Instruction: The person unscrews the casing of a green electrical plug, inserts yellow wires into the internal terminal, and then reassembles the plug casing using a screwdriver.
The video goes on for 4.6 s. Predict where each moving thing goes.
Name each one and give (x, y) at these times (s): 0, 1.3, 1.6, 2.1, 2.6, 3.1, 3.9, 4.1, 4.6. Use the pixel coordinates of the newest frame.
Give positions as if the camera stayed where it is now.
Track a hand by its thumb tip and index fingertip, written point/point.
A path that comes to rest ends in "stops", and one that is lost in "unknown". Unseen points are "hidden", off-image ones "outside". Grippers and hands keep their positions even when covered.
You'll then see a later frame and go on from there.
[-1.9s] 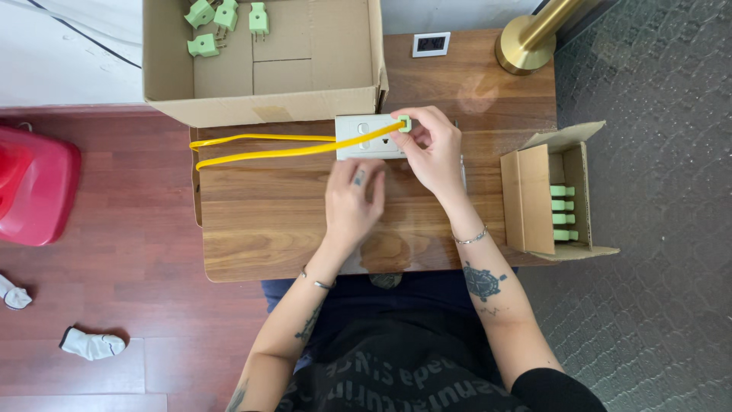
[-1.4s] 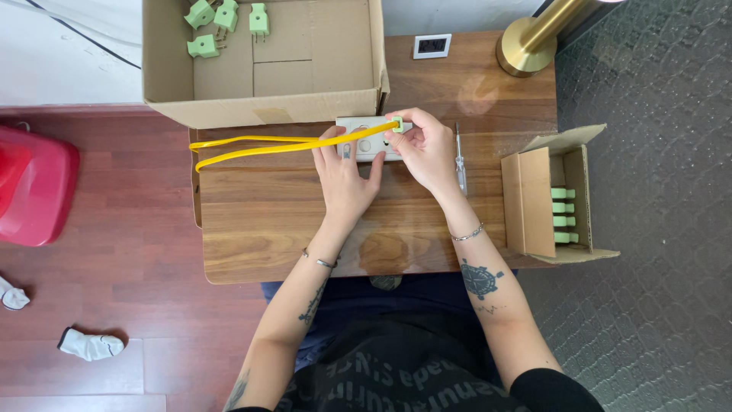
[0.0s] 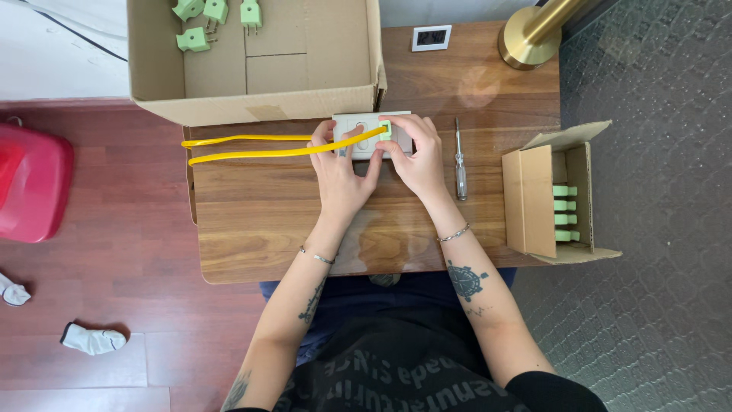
left hand: (380, 149)/(363, 129) (361, 141)/(355, 129) (361, 141)/(356, 128) (348, 146)/(353, 129) (359, 143)/(353, 126) (370, 150)/(362, 127) stops

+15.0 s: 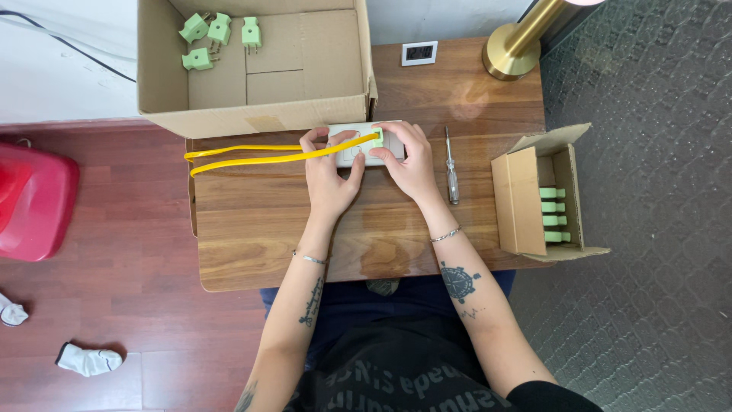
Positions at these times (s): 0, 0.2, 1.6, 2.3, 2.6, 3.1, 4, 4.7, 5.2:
left hand: (362, 155)/(353, 134) (362, 156)/(353, 134) (363, 156)/(354, 133) (363, 155)/(354, 132) (363, 155)/(354, 133) (362, 156)/(356, 135) (362, 156)/(360, 136) (350, 147)/(345, 124) (356, 149)/(346, 128)

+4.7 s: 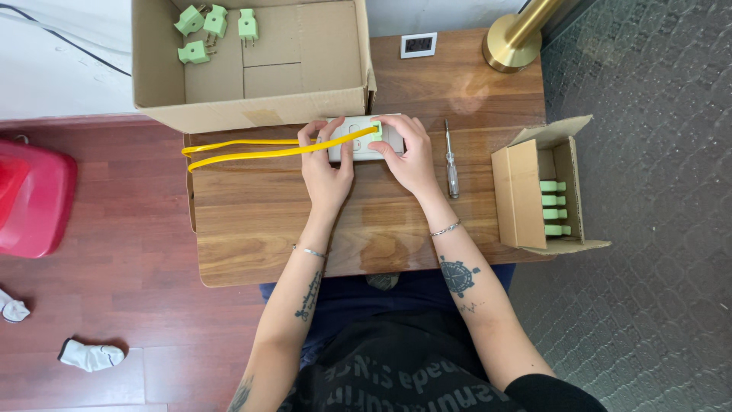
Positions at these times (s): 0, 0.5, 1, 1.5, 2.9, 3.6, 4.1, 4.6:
green plug with yellow cable: (376, 130) (376, 130) (375, 131) (376, 132) (379, 138) (399, 198) (401, 190) (401, 187)
left hand: (348, 141)/(343, 117) (354, 142)/(344, 121) (360, 141)/(341, 120) (369, 149)/(353, 122) (373, 151)/(356, 121) (391, 208)/(396, 201) (401, 199)/(400, 183) (405, 196)/(399, 179)
right hand: (367, 142)/(374, 118) (367, 142)/(373, 119) (366, 141)/(372, 119) (366, 143)/(372, 116) (373, 147)/(376, 123) (395, 208)/(397, 190) (438, 183)/(446, 169) (447, 175)/(463, 180)

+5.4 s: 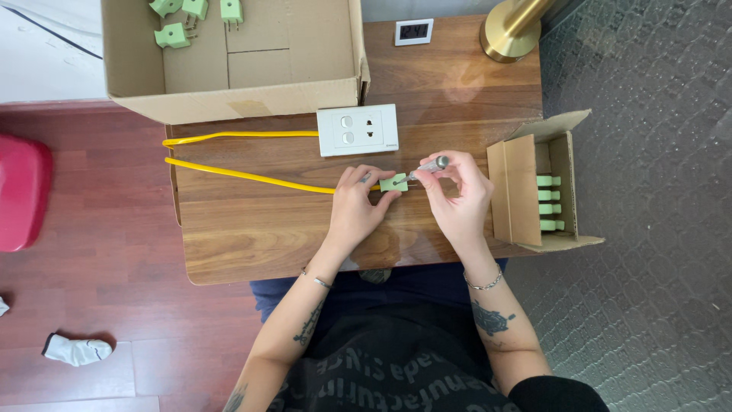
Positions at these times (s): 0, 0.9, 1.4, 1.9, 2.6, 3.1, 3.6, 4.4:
clear-handled screwdriver: (421, 172) (412, 176) (416, 175) (411, 174) (409, 177) (409, 182) (405, 173) (407, 180)
right hand: (417, 168)/(431, 159) (406, 174)/(402, 175) (404, 178)/(415, 169) (416, 171)/(396, 159) (412, 175)/(393, 171) (395, 187)/(402, 174) (398, 189)/(395, 154) (395, 190)/(407, 169)

